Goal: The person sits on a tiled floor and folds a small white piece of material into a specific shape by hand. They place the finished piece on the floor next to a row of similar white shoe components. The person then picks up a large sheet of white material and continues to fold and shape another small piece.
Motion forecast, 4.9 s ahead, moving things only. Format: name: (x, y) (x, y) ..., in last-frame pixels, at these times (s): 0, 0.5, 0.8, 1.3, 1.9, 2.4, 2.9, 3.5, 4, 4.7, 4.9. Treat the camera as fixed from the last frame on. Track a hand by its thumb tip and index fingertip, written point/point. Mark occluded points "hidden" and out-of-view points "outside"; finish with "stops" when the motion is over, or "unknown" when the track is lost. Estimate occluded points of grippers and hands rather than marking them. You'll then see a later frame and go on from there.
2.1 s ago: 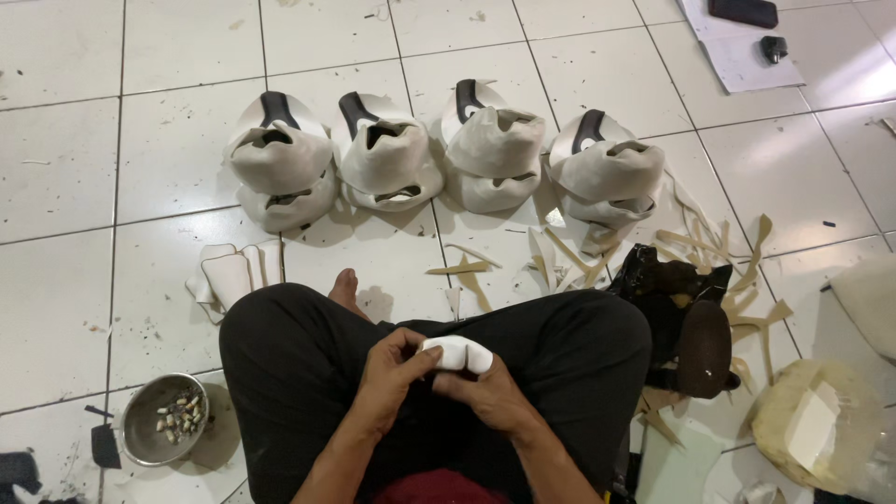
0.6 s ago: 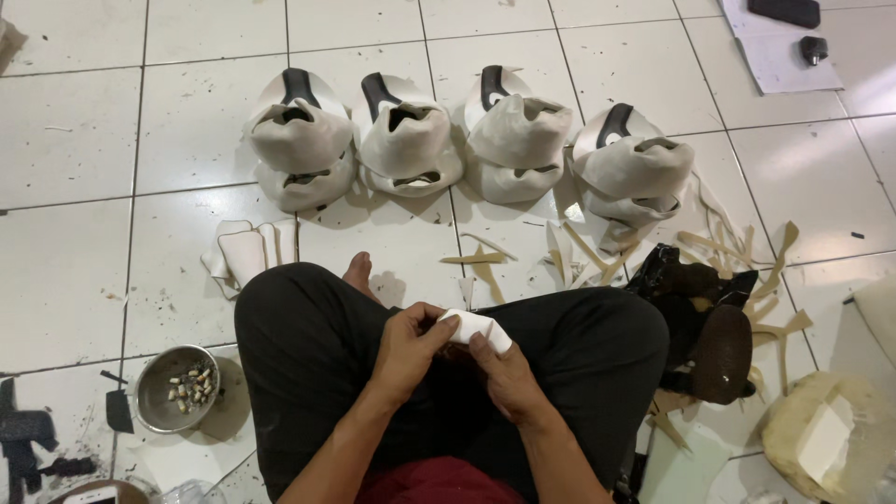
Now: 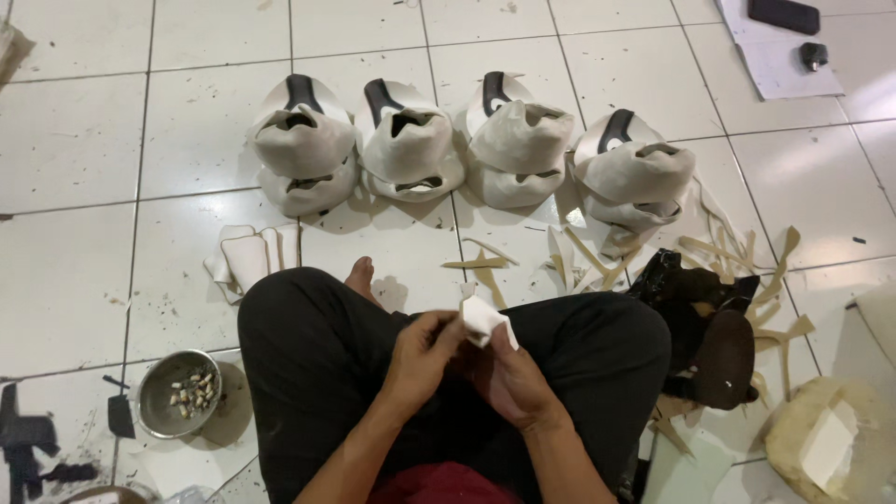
small white shoe tongue piece: (484, 321) (480, 320) (485, 319) (466, 328) (451, 338) (458, 343) (462, 341) (461, 346) (469, 340) (476, 336) (477, 338)
left hand: (462, 322)/(469, 319) (463, 329)/(462, 317) (454, 324)/(456, 315) (460, 334)/(473, 340) (458, 357)/(456, 345) (420, 310)/(437, 337) (452, 327)/(454, 334) (455, 320)/(459, 335) (460, 326)/(454, 345) (460, 338)/(465, 339) (471, 341)/(472, 335)
right hand: (501, 323)/(463, 306) (477, 331)/(466, 314) (475, 329)/(472, 309) (475, 340)/(462, 332) (458, 357)/(446, 348) (471, 351)/(455, 348) (451, 357)/(444, 344) (464, 351)/(448, 363) (463, 359)/(447, 357) (477, 351)/(466, 330) (486, 345)/(463, 333)

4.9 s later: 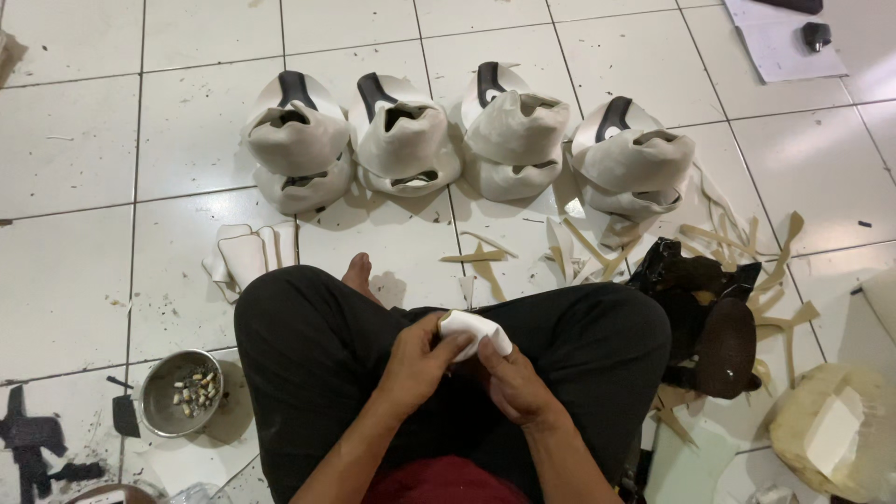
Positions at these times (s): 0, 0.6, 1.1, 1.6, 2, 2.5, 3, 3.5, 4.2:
small white shoe tongue piece: (475, 332) (472, 352) (471, 339) (470, 346) (471, 350) (472, 348) (475, 351) (478, 349) (469, 365)
left hand: (468, 335)/(469, 330) (479, 360)/(452, 395) (458, 339)/(435, 364) (455, 347)/(445, 367) (454, 341)/(453, 326) (445, 328)/(449, 351) (455, 339)/(454, 352) (455, 343)/(456, 346) (460, 350)/(452, 362)
right hand: (484, 339)/(462, 328) (489, 349)/(441, 338) (475, 346)/(457, 328) (481, 352)/(449, 332) (482, 355)/(460, 334) (458, 352)/(451, 340) (443, 363)/(446, 355) (448, 365)/(452, 350) (438, 379)/(439, 375)

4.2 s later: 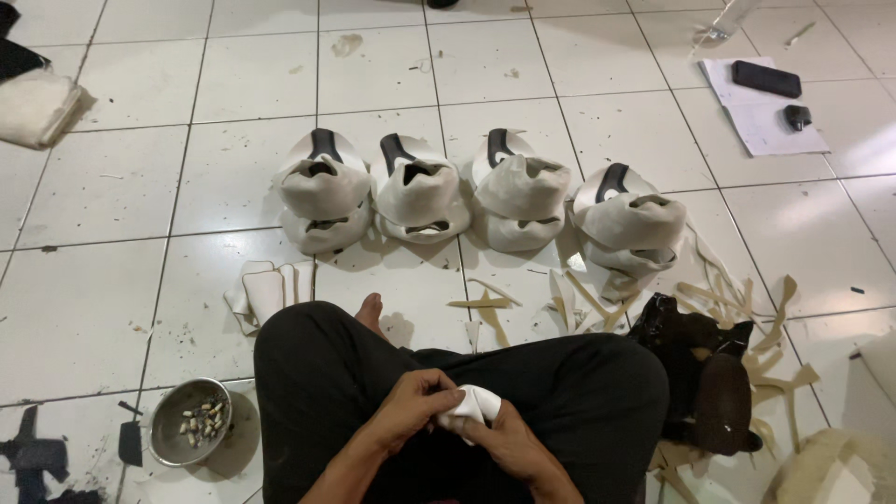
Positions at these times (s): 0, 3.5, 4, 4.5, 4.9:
small white shoe tongue piece: (473, 406) hidden (468, 386) (478, 376) (475, 388)

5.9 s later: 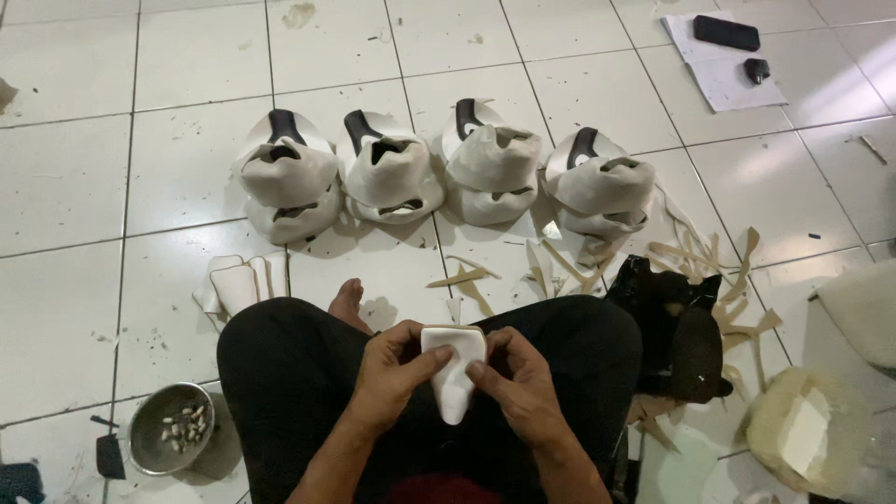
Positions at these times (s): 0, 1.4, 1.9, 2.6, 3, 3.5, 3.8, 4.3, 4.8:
small white shoe tongue piece: (452, 367) (463, 386) (472, 379) (476, 373) (476, 371) (471, 380) (471, 367) (475, 381) (471, 356)
left hand: (448, 351)/(442, 347) (452, 376)/(448, 381) (458, 372)/(448, 382) (465, 355)/(459, 370) (466, 352)/(455, 370) (462, 356)/(455, 372) (457, 347)/(453, 361) (467, 353)/(457, 369) (447, 350)/(451, 354)
right hand: (470, 367)/(483, 361) (468, 387)/(457, 378) (446, 400)/(445, 385) (463, 390)/(466, 413) (459, 398)/(461, 377) (459, 408)/(462, 406) (460, 389)/(462, 393) (463, 409)/(461, 400) (452, 382)/(443, 368)

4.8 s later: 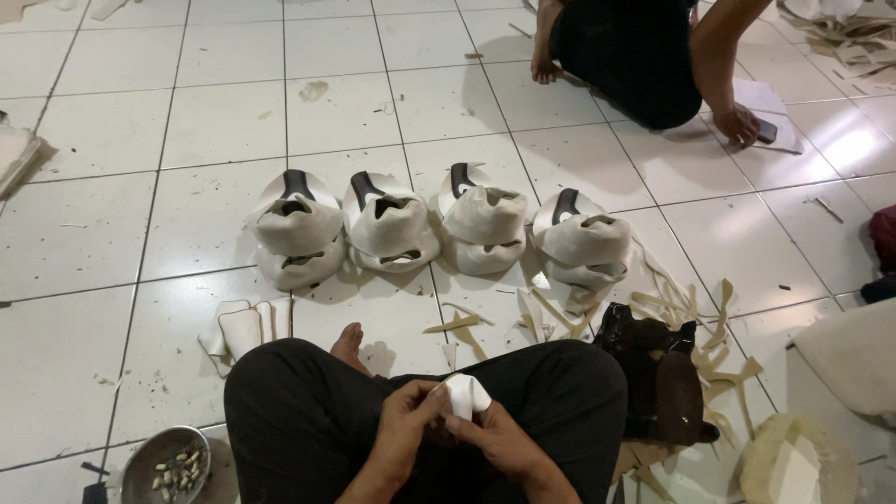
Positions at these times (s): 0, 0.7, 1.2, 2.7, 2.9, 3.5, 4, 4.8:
small white shoe tongue piece: (466, 396) (436, 447) (451, 397) (453, 391) (457, 385) (444, 398) (445, 398) (452, 366)
left hand: (443, 390)/(447, 394) (440, 424)/(447, 411) (439, 396)/(441, 381) (455, 397)/(449, 389) (458, 409)/(452, 404) (439, 373)/(437, 386) (436, 370)/(441, 374) (450, 361)/(448, 366)
right hand: (448, 421)/(440, 408) (477, 447)/(460, 400) (462, 402)/(466, 386) (461, 381)/(465, 379) (465, 372)/(467, 366) (451, 392)/(451, 374) (465, 369)/(469, 389) (455, 355)/(460, 369)

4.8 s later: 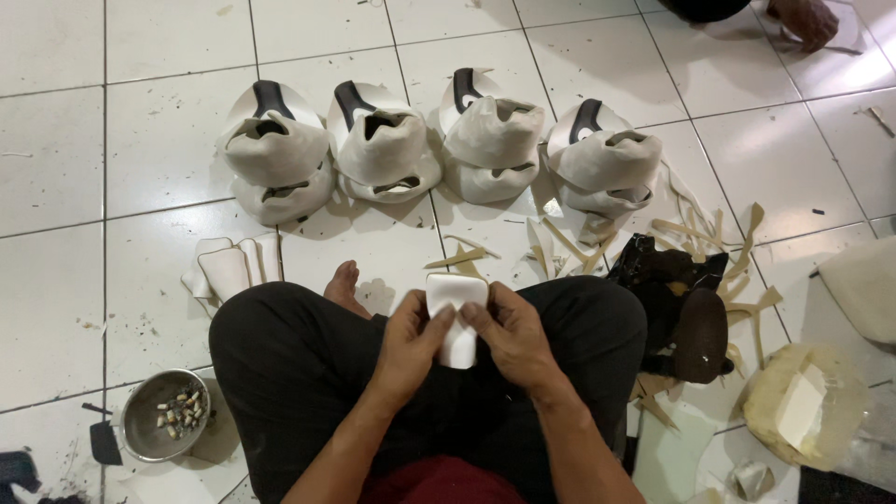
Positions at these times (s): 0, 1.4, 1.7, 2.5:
small white shoe tongue piece: (456, 316) (179, 224) (164, 265) (102, 293)
small white shoe tongue piece: (224, 272) (224, 272) (224, 272) (169, 287)
left hand: (454, 306)/(451, 310) (190, 223)/(173, 208) (206, 277)/(175, 266) (192, 304)/(216, 303)
right hand: (460, 301)/(465, 315) (417, 288)/(419, 298) (420, 282)/(420, 289) (409, 294)/(422, 300)

